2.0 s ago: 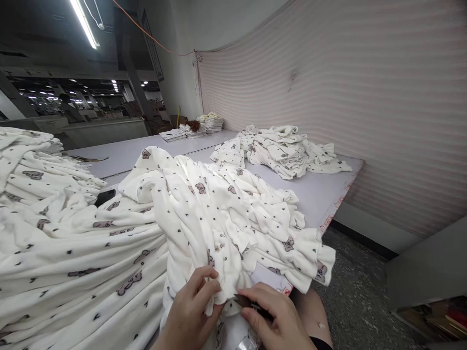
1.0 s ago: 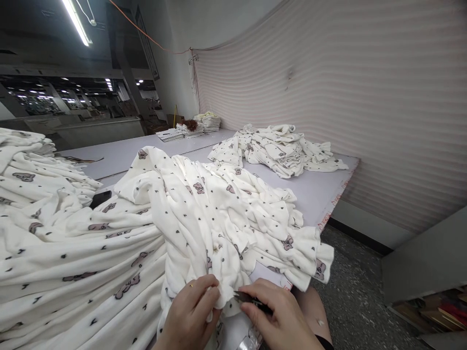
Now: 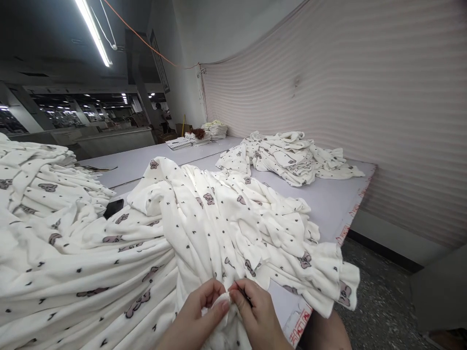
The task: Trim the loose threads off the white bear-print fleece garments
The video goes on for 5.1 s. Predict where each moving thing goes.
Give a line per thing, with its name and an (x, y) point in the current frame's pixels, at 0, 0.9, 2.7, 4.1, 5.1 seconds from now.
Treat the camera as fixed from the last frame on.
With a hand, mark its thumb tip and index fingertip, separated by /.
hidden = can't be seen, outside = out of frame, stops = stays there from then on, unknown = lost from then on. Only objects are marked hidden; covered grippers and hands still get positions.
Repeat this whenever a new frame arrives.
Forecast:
black thread snips: (245, 295) (246, 297) (257, 276) (250, 304) (247, 309)
white bear-print fleece garment: (198, 245) (200, 245) hidden (168, 265) (168, 265)
white bear-print fleece garment: hidden hidden (221, 251) (213, 256) (212, 255)
left hand: (229, 296)/(228, 304) (230, 290)/(231, 292) unknown
right hand: (232, 291)/(230, 302) (237, 297)/(230, 286) (259, 282)/(250, 274) (245, 304)/(238, 294) (243, 310)/(235, 305)

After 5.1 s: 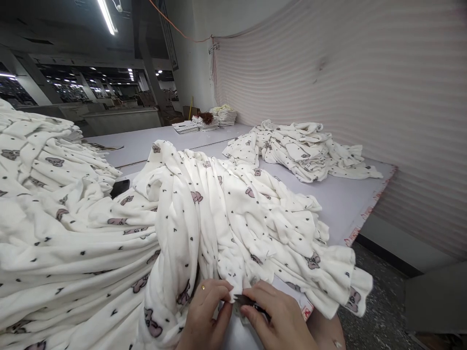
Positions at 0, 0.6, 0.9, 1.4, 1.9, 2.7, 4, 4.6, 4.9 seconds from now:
black thread snips: (252, 303) (255, 298) (252, 278) (253, 282) (253, 288) (269, 270) (264, 284) (265, 285) (272, 278)
white bear-print fleece garment: (218, 246) (218, 246) (218, 244) (218, 244) (219, 243) (180, 232) stops
left hand: (223, 299)/(228, 306) (224, 296)/(230, 304) (231, 282)/(231, 281) (243, 293)/(240, 283) (239, 283)/(235, 284) (236, 294)/(240, 271) (253, 281)/(252, 287) (249, 273)/(248, 282) (252, 274)/(252, 279)
right hand: (247, 304)/(239, 298) (249, 299)/(242, 292) (249, 281)/(244, 279) (243, 274)/(242, 282) (243, 288)/(237, 281) (258, 265)/(258, 274) (253, 280)/(249, 284) (256, 286)/(251, 277) (257, 275)/(255, 267)

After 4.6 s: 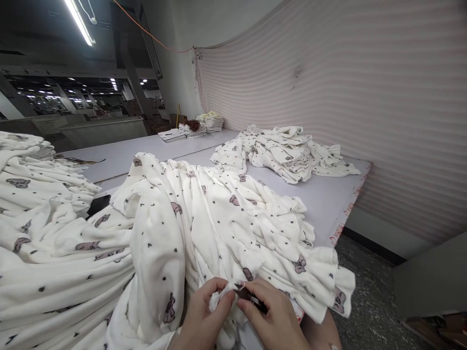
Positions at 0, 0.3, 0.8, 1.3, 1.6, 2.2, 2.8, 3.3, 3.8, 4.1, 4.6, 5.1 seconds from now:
black thread snips: (252, 298) (258, 290) (255, 300) (254, 289) (257, 299) (264, 298) (283, 302) (264, 267) (269, 274) (277, 264) (283, 284) (272, 295)
white bear-print fleece garment: (212, 243) (213, 243) (214, 243) (215, 244) (215, 245) (216, 245) (215, 243) (166, 243) stops
white bear-print fleece garment: hidden hidden hidden hidden hidden hidden hidden (234, 220) (229, 224) (229, 224) (229, 223) (224, 228)
left hand: (234, 288)/(234, 297) (236, 288)/(238, 294) (238, 285)/(239, 298) (242, 288)/(241, 297) (238, 285)/(239, 288) (237, 308)/(234, 303) (223, 302)/(228, 316) (227, 279)/(231, 257) (238, 277)/(231, 276) (230, 269)/(230, 278) (237, 269)/(240, 271) (224, 288)/(234, 295)
right hand: (242, 301)/(237, 291) (241, 290)/(240, 280) (242, 296)/(236, 281) (245, 280)/(241, 282) (244, 297)/(239, 287) (247, 303)/(244, 293) (263, 295)/(265, 309) (257, 266)/(252, 267) (264, 273)/(256, 267) (266, 256)/(263, 260) (259, 280)/(257, 262) (262, 298)/(254, 289)

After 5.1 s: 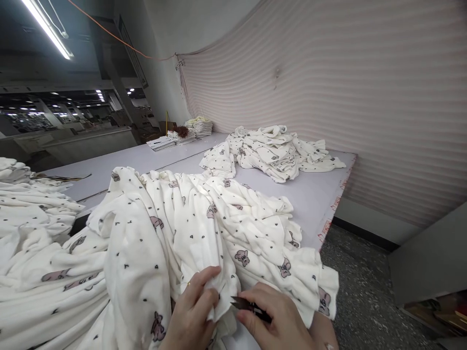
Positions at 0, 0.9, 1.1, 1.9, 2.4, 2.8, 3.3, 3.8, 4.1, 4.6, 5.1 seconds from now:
black thread snips: (251, 307) (240, 284) (242, 275) (247, 278) (258, 243) (238, 271) (269, 241) (260, 270) (263, 282) (266, 283) (271, 278)
white bear-print fleece garment: (202, 240) (199, 240) (199, 238) (200, 237) (176, 241) stops
white bear-print fleece garment: hidden hidden hidden hidden (230, 224) (215, 227) (228, 225) (221, 233) (215, 235) (211, 241) (211, 242)
left hand: (204, 305)/(212, 312) (225, 276)/(224, 284) (227, 276)/(227, 283) (234, 272)/(232, 280) (166, 301)/(161, 307) unknown
right hand: (240, 312)/(234, 302) (232, 282)/(229, 281) (231, 271)/(231, 278) (234, 277)/(233, 289) (252, 238)/(254, 248) (236, 265)/(235, 279) (258, 240)/(255, 247) (252, 272)/(249, 275) (261, 284)/(252, 277) (253, 278)/(244, 268) (254, 278)/(251, 270)

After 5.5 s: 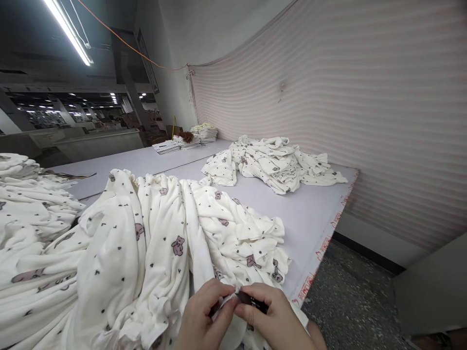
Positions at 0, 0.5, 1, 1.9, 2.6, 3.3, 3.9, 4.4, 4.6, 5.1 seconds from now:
black thread snips: (252, 300) (261, 294) (272, 325) hidden (276, 343) outside (270, 326) (258, 321) (256, 316) (250, 319)
white bear-print fleece garment: (202, 257) (205, 258) (209, 261) (201, 273) (201, 273) hidden hidden hidden hidden hidden
white bear-print fleece garment: hidden hidden hidden (243, 285) (223, 279) (220, 289) (222, 285) (218, 277) stops
left hand: (235, 297)/(238, 297) (236, 301)/(238, 296) (221, 319)/(231, 331) (244, 299)/(253, 297) (231, 302)/(231, 309) (213, 337)/outside (225, 322)/(222, 326) (229, 304)/(235, 297) (229, 305)/(235, 296) (234, 302)/(234, 301)
right hand: (235, 304)/(235, 307) (240, 300)/(236, 287) (254, 331)/(250, 312) unknown

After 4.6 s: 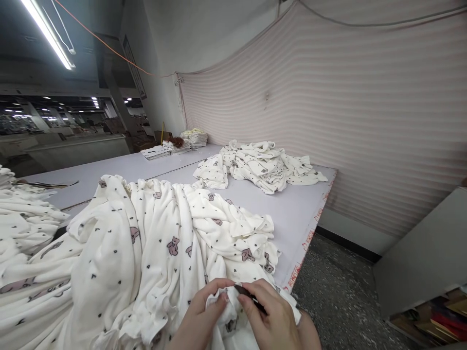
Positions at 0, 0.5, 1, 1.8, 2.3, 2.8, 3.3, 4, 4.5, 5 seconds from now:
black thread snips: (250, 297) (245, 301) (258, 299) (307, 315) outside (282, 328) (269, 346) outside outside (288, 348)
white bear-print fleece garment: (215, 271) (213, 269) (215, 270) (195, 265) (186, 267) stops
white bear-print fleece garment: hidden hidden hidden (249, 294) (234, 286) (229, 293) (225, 290) (225, 296) stops
left hand: (226, 290)/(231, 284) (230, 288)/(230, 288) (236, 291)/(236, 296) (194, 262)/(194, 264) (241, 324)/(257, 318) (225, 318)/(214, 331) (223, 317)/(227, 320) (231, 342)/(242, 342) (229, 347)/(241, 349) (236, 348)/(240, 349)
right hand: (243, 296)/(237, 288) (241, 301)/(236, 292) (245, 296)/(243, 292) (294, 315)/(287, 300) (275, 340)/(268, 317) (270, 319)/(263, 320) (252, 345)/(255, 326) outside/(258, 344) outside (262, 335)/(264, 346)

